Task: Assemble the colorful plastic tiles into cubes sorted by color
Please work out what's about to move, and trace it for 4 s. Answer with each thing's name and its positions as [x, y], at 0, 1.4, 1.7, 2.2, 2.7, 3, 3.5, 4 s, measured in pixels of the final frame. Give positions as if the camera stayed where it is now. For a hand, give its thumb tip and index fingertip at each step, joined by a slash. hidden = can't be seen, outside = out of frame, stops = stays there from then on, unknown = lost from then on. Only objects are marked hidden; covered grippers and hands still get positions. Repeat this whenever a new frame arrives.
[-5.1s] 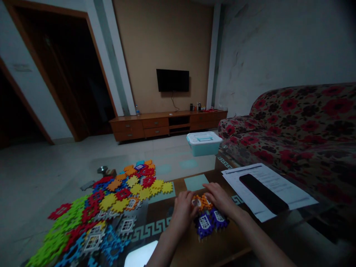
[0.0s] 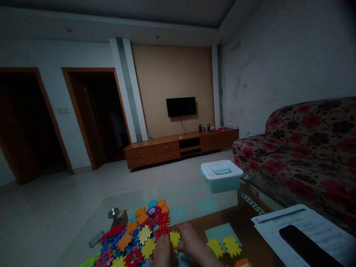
yellow tile: hidden [217, 235] [217, 239] [216, 246] [214, 254] [214, 254] [214, 254] hidden
yellow tile: [145, 234] [145, 234] [145, 234] [145, 234] [143, 233] [142, 232] [147, 228] [218, 240]
yellow tile: [149, 248] [149, 248] [149, 248] [149, 248] [153, 249] [148, 255] [161, 240] [227, 240]
left hand: [167, 258]/[170, 237] [215, 257]/[215, 230] [214, 256]/[214, 232] outside/[214, 236] [148, 237]/[151, 228] [141, 237]/[146, 228] [148, 231]/[151, 220] [217, 257]/[220, 235]

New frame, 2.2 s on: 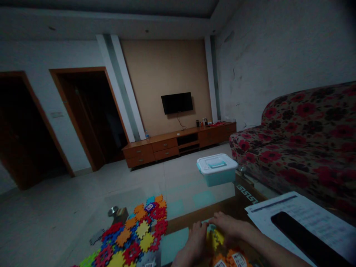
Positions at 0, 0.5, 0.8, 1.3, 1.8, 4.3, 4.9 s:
yellow tile: [209, 236] [208, 243] [208, 243] [208, 243] hidden hidden hidden
yellow tile: [143, 229] [141, 228] [139, 228] [143, 224] [211, 231] [208, 243] [208, 243]
yellow tile: [147, 242] [151, 243] [146, 249] [158, 235] [221, 230] [222, 236] [222, 236]
left hand: [208, 257]/[208, 227] [145, 232]/[149, 223] [139, 233]/[144, 224] [144, 227]/[147, 216] [210, 246]/[213, 226] outside outside
right hand: [228, 250]/[208, 225] [155, 252]/[152, 241] [143, 264]/[144, 235] [163, 239]/[158, 228] [231, 240]/[218, 224] unknown

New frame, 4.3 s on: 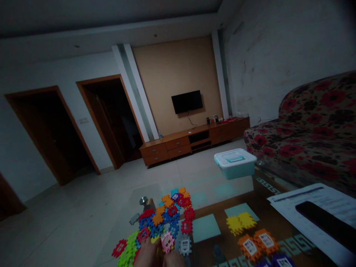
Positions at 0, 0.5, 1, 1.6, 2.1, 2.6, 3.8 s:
yellow tile: [155, 241] [165, 250] [188, 231] [234, 214] [233, 215] [233, 214] hidden
yellow tile: hidden [176, 246] [205, 219] [243, 215] stops
left hand: [159, 257]/[162, 243] outside/[171, 243] [184, 249]/[187, 225] [237, 225]/[236, 213] [236, 227]/[236, 218] [236, 226]/[235, 217] [239, 229]/[236, 212]

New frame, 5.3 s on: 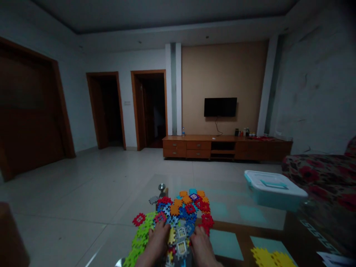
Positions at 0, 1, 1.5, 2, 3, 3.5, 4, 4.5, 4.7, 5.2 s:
yellow tile: [171, 236] [167, 235] [192, 247] [262, 246] [267, 248] [270, 249] [271, 261] stops
yellow tile: hidden [182, 244] [238, 243] [253, 246] [281, 253] [281, 254] [286, 259] [291, 266] stops
left hand: [163, 244]/[171, 230] [168, 245]/[163, 229] [185, 256]/[184, 240] [254, 257]/[255, 242] [266, 246]/[251, 238] [274, 249]/[254, 239] outside/[232, 266] outside/[169, 266] outside outside
right hand: [192, 248]/[187, 243] [186, 259]/[186, 232] [241, 238]/[233, 232] unknown

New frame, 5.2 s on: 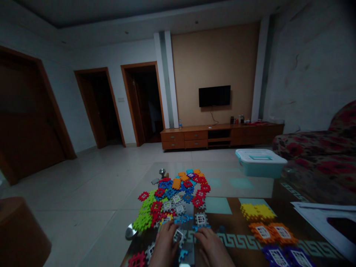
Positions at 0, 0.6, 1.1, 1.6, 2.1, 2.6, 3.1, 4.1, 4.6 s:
gray window tile: [201, 220] [201, 233] [202, 218] [207, 215] [242, 251] [249, 261] [255, 258] [276, 261] hidden
gray window tile: [179, 237] [178, 237] [179, 229] [183, 231] [185, 217] [224, 252] [229, 250] [255, 262] [255, 262]
gray window tile: [151, 251] [151, 251] [151, 251] [151, 251] [151, 251] [151, 251] [151, 251] [156, 248] [158, 246]
gray window tile: hidden [180, 207] [180, 207] [180, 207] [180, 207] [180, 207] [180, 207] [180, 207] [175, 212]
left hand: [172, 245]/[179, 229] [176, 247]/[182, 232] [179, 238]/[184, 224] [174, 240]/[184, 226] [186, 220]/[184, 223] outside/[220, 243] outside/[231, 249] [149, 261]/[157, 244] [149, 259]/[160, 236]
right hand: [207, 254]/[192, 239] [204, 242]/[201, 222] [200, 227]/[200, 214] [208, 214]/[205, 208] [245, 250]/[235, 236] outside/[237, 243] outside/[242, 241] [208, 242]/[200, 239] [171, 214]/[176, 207]

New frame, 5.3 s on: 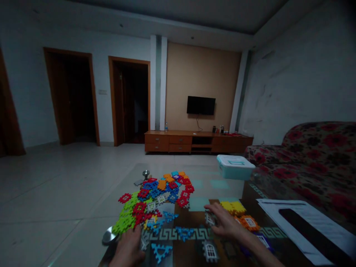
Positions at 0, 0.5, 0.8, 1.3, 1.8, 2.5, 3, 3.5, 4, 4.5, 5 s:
gray window tile: [145, 239] [171, 226] [210, 237] [211, 242] [215, 240] hidden hidden hidden [216, 246] hidden hidden
gray window tile: [210, 218] [230, 245] [229, 244] [228, 242] [226, 242] hidden hidden hidden [229, 242] hidden hidden
gray window tile: [151, 205] [151, 205] [151, 205] [151, 205] [151, 205] [152, 208] [158, 209] [159, 207] [193, 215] [214, 237] [212, 238]
gray window tile: [161, 199] [161, 199] [161, 199] [161, 199] [161, 199] [161, 199] [161, 199] [161, 200] [225, 215] [226, 235] [222, 240]
left hand: [138, 257]/[142, 233] [175, 237]/[175, 216] [205, 252]/[210, 229] [206, 255]/[211, 236] [214, 259]/[217, 234] [163, 219]/[161, 211] [156, 219]/[161, 214] [158, 227]/[162, 214] [189, 224]/[191, 207] [218, 255]/[220, 239] [211, 256]/[214, 237]
right hand: [216, 230]/[204, 210] [240, 257]/[223, 236] [236, 259]/[224, 238] [232, 252]/[222, 234] [233, 255]/[219, 232] [213, 254]/[203, 243] [169, 208]/[160, 202] [162, 209]/[158, 198] [229, 225]/[220, 208] [235, 246]/[226, 231] [234, 255]/[222, 233]

